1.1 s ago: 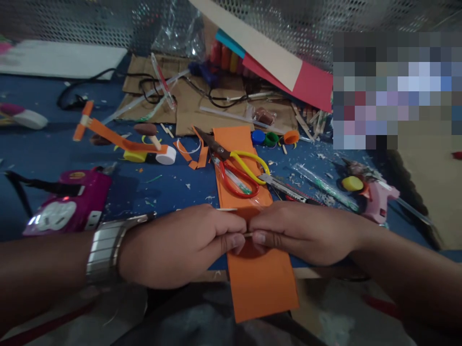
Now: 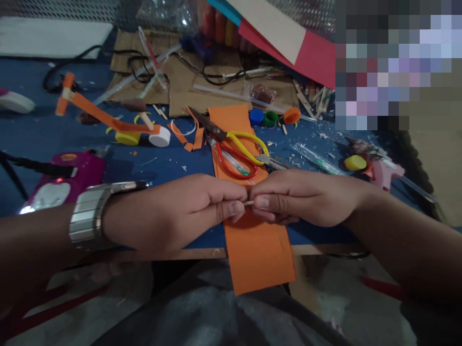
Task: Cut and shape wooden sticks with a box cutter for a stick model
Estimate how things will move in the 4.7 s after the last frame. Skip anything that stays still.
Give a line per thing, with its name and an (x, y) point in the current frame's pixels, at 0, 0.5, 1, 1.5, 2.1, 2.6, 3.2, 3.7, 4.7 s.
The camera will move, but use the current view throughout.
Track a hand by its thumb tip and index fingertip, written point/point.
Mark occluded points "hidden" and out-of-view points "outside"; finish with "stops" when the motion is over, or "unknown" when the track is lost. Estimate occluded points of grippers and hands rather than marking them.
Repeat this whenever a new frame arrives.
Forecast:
red and black box cutter: (280, 164) (280, 164) (280, 164) hidden hidden hidden hidden (286, 174) (319, 218)
short wooden stick piece: hidden hidden (262, 197) (261, 190) (264, 164) (246, 154) (247, 169) (263, 178) (276, 187)
bare wooden stick: (248, 203) (250, 206) (245, 198) (244, 185) (223, 190) (223, 190) hidden hidden hidden
left hand: (246, 208)/(235, 228) (245, 210)/(234, 231) (247, 203)/(232, 225) (249, 189)/(234, 209) (212, 169)/(216, 170) (219, 168)/(218, 156) (235, 174)/(235, 175) (256, 180)/(253, 181) (265, 189)/(266, 191)
right hand: (253, 214)/(283, 219) (255, 217)/(285, 224) (262, 200)/(297, 218) (264, 193)/(287, 213) (261, 172)/(251, 186) (253, 162)/(245, 154) (256, 176)/(246, 165) (299, 182)/(291, 171) (325, 227)/(307, 200)

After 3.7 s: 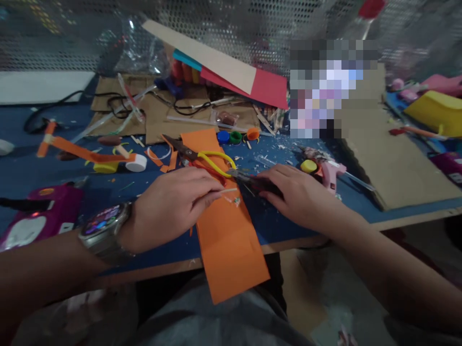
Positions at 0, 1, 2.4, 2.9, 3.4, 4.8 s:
red and black box cutter: (254, 184) (283, 219) (259, 202) (258, 204) (259, 207) (252, 200)
short wooden stick piece: (228, 190) (246, 197) (247, 194) hidden hidden hidden
left hand: (221, 193)/(222, 194) (235, 199)/(239, 201) (232, 201)/(238, 202) (234, 199)/(238, 202) (233, 199)/(240, 201) (231, 201)/(235, 210)
right hand: (264, 190)/(258, 181) (287, 226)/(270, 204) (274, 227)/(258, 192) (273, 227)/(257, 193) (275, 230)/(257, 196) (272, 223)/(253, 190)

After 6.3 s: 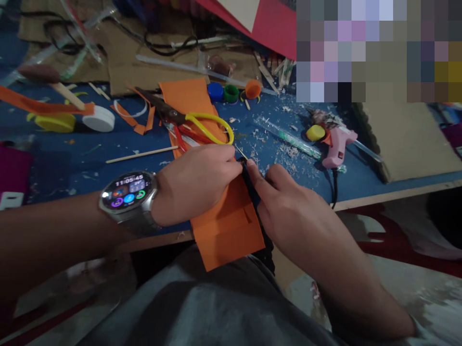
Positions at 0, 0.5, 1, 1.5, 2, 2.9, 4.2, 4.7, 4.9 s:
red and black box cutter: (249, 178) (255, 181) (256, 169) (254, 169) (253, 168) (251, 167) (249, 171) stops
left hand: (224, 172)/(225, 180) (225, 170)/(230, 175) (228, 170)/(226, 175) (230, 170)/(229, 172) (229, 171)/(231, 170) (229, 171)/(231, 172) (228, 171)/(229, 175) stops
right hand: (270, 196)/(248, 159) (282, 211)/(259, 174) (274, 196)/(257, 160) (272, 196)/(256, 161) (272, 198)/(255, 161) (269, 194)/(254, 160) (269, 194)/(252, 159) (268, 198)/(250, 162) (267, 193)/(250, 158)

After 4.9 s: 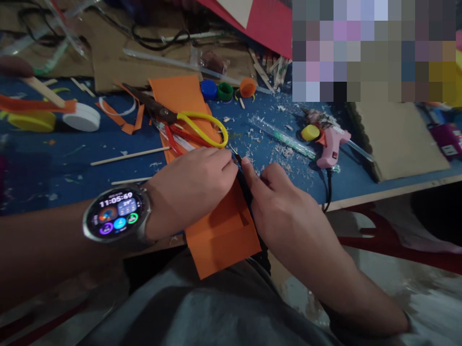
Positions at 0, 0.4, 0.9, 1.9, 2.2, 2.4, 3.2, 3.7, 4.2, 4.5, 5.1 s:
red and black box cutter: (242, 173) (240, 172) (243, 174) (247, 177) (251, 173) (248, 170) (254, 175) (247, 176) (245, 180) (247, 179) (263, 175)
right hand: (262, 196)/(244, 160) (259, 191)/(241, 156) (265, 197)/(243, 162) (266, 202)/(249, 168) (268, 199)/(253, 166) (266, 197)/(250, 163) (266, 196)/(255, 164) (261, 197)/(246, 163) (260, 199)/(243, 165) (265, 205)/(242, 174) (278, 197)/(259, 166)

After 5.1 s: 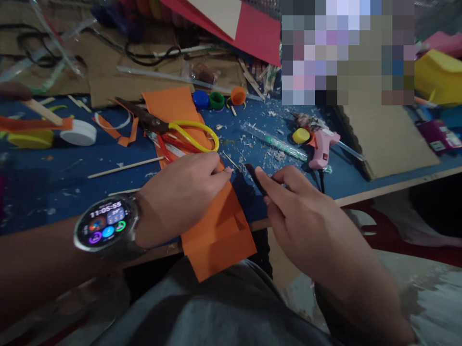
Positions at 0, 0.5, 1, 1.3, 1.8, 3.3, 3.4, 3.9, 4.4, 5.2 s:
red and black box cutter: (256, 180) (243, 180) (239, 184) (236, 180) (238, 182) (241, 178) (241, 178) (237, 180) (239, 184) (251, 187)
right hand: (272, 201)/(252, 171) (260, 202)/(242, 170) (256, 202)/(238, 171) (256, 201)/(236, 171) (257, 201)/(238, 171) (257, 199)/(241, 168) (254, 197)/(240, 168) (253, 197)/(237, 168) (258, 204)/(240, 173) (262, 206)/(244, 172)

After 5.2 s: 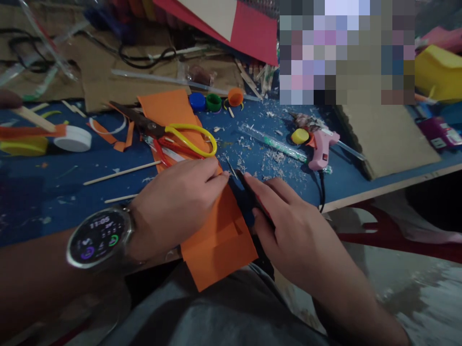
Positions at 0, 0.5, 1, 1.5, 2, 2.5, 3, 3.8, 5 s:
red and black box cutter: (250, 190) (246, 187) (264, 171) (281, 198) (281, 198) (281, 198) (281, 198) (281, 198) (266, 196)
short wooden stick piece: (228, 174) (227, 175) (226, 178) (229, 180) (215, 159) (197, 163) (203, 156) hidden (232, 178)
long skewer in clear plastic wrapper: (134, 170) (134, 170) (134, 170) (134, 170) (134, 170) (134, 170) (236, 150) (265, 106) (274, 105)
left hand: (216, 186)/(216, 189) (213, 187)/(216, 189) (220, 184)/(214, 186) (224, 181)/(224, 183) (212, 163)/(213, 165) (194, 165)/(203, 168) (202, 160)/(205, 163) (217, 176)/(237, 164) (228, 180)/(226, 180)
right hand: (261, 209)/(243, 175) (262, 202)/(242, 171) (267, 179)/(253, 152) (245, 181)/(233, 183) (240, 180)/(235, 189) (239, 186)/(228, 186) (294, 131)/(292, 136) (286, 139)/(292, 118) (266, 206)/(253, 171)

